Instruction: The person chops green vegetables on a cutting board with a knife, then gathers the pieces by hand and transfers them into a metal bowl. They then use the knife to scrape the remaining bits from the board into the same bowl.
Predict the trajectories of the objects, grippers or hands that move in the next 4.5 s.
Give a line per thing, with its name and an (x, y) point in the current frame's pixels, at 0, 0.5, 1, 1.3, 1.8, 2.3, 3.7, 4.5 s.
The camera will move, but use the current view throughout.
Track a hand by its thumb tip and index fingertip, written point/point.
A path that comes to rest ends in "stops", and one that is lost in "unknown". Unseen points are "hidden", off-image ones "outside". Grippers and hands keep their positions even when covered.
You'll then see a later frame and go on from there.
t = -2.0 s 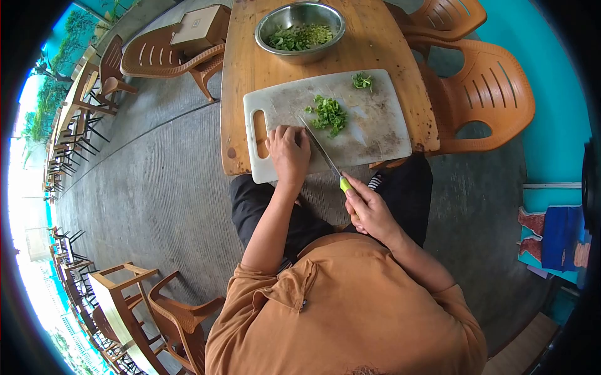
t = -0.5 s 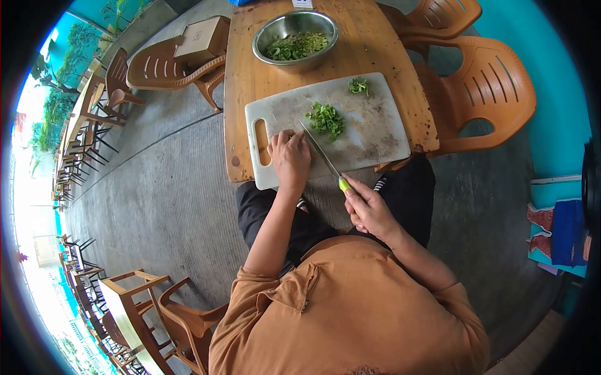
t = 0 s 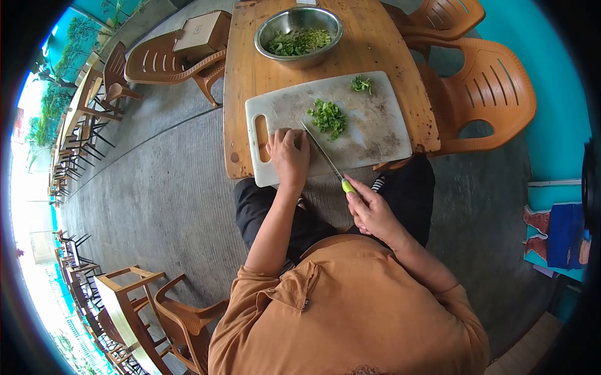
right hand: (347, 193)/(343, 174) (337, 199)/(334, 176) (347, 190)/(343, 169) (346, 194)/(339, 177) (341, 196)/(338, 177) (334, 201)/(333, 179) (350, 192)/(342, 176) (340, 190)/(336, 171)

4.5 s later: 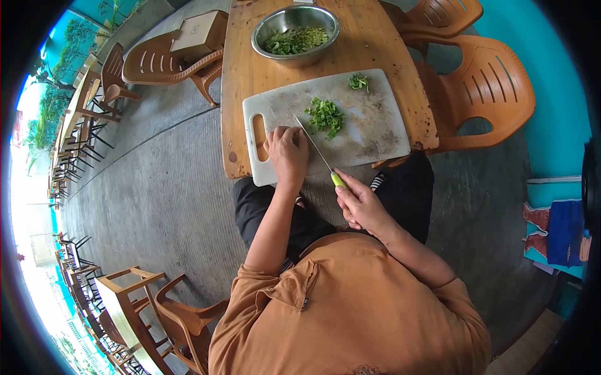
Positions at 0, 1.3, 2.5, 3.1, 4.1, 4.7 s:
green-handled kitchen knife: (327, 164) (332, 174) (325, 173) (357, 159) (373, 137) (375, 133)
small bunch of leafy greens: (358, 82) (358, 82) (358, 82) (358, 82) (358, 82) (348, 67)
left hand: (302, 130)/(298, 126) (299, 139)/(298, 130) (301, 141)/(298, 132) (308, 123)/(302, 109) (357, 89)/(354, 77) (353, 66)/(346, 61)
right hand: (338, 188)/(334, 169) (345, 192)/(337, 177) (335, 195)/(331, 177) (367, 183)/(361, 162) (381, 154)/(381, 138) (385, 152)/(385, 137)

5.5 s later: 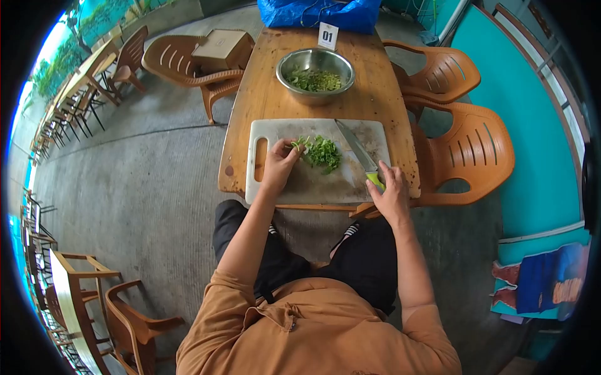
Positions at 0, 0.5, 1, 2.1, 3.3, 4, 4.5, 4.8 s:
green-handled kitchen knife: (366, 163) (370, 168) (370, 168) (370, 168) (346, 200) (339, 198) (337, 198) (336, 202)
small bunch of leafy greens: (300, 144) (311, 150) (298, 142) (290, 149) stops
leafy green sprig: hidden hidden (329, 152) (312, 168) (298, 171) (301, 169) stops
left hand: (299, 143)/(299, 139) (307, 152)/(307, 145) (301, 143)/(301, 139) (307, 173)/(305, 168) (291, 165)/(289, 162) (294, 167)/(291, 163) stops
right hand: (370, 180)/(378, 163) (317, 152)/(320, 143) (340, 146)/(341, 148) (318, 166)/(321, 162) (364, 227)/(357, 219) (356, 217)/(348, 209) (355, 215)/(347, 208) (355, 221)/(347, 212)

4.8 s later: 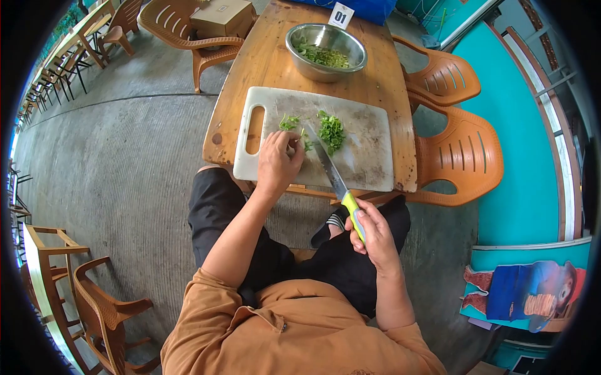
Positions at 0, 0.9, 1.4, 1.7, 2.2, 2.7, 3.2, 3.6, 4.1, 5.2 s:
green-handled kitchen knife: (339, 186) (347, 183) (339, 189) (340, 189) (338, 189) (336, 183) (339, 189) (341, 183) (341, 191) (343, 206)
right hand: (360, 208)/(349, 198) (366, 210)/(357, 198) (354, 220)/(351, 199) (357, 220)/(353, 199) (356, 221)/(352, 200) (351, 213)/(350, 189) (358, 220)/(355, 198) (354, 214)/(354, 191) (359, 221)/(357, 200) (365, 235)/(360, 214)

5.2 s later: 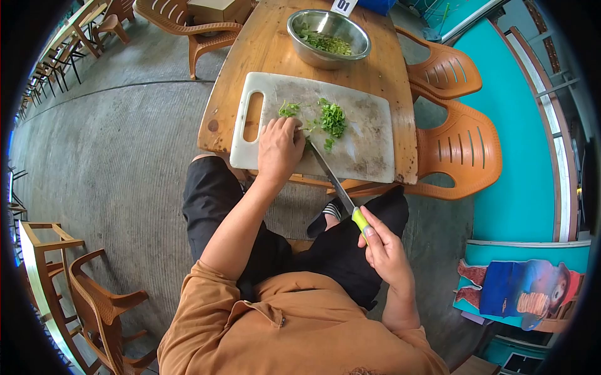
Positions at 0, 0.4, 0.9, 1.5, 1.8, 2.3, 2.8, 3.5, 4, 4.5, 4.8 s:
green-handled kitchen knife: (345, 198) (341, 189) (334, 182) (347, 184) (345, 185) (343, 186) (340, 186) (346, 183) (343, 183) (340, 179) (348, 180)
left hand: (299, 130)/(297, 123) (300, 131)/(298, 125) (299, 130)/(298, 123) (302, 129)/(299, 124) (307, 137)/(300, 127) (305, 136)/(303, 131) (304, 137)/(303, 132) (303, 137)/(303, 130) (303, 137)/(303, 131) (302, 140)/(304, 131) (304, 143)/(302, 139)
right hand: (367, 228)/(362, 207) (359, 221)/(357, 198) (347, 211)/(348, 186) (362, 216)/(361, 191) (360, 218)/(360, 196) (359, 221)/(358, 196) (355, 219)/(355, 195) (361, 215)/(362, 191) (361, 214)/(358, 192) (353, 208)/(355, 183) (365, 211)/(364, 188)

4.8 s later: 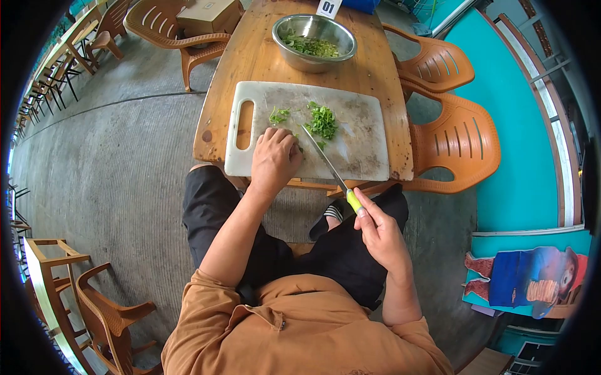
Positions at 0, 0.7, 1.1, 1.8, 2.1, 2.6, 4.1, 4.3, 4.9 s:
left hand: (295, 147)/(293, 143) (298, 147)/(295, 145) (296, 147)/(294, 143) (291, 142)/(290, 132) (289, 142)/(289, 131) (290, 140)/(291, 132) stops
right hand: (359, 210)/(356, 188) (356, 213)/(353, 190) (348, 208)/(346, 184) (356, 212)/(353, 190) (358, 211)/(354, 188) (358, 217)/(355, 194) (353, 217)/(349, 194) (349, 217)/(346, 195) (346, 210)/(343, 189)

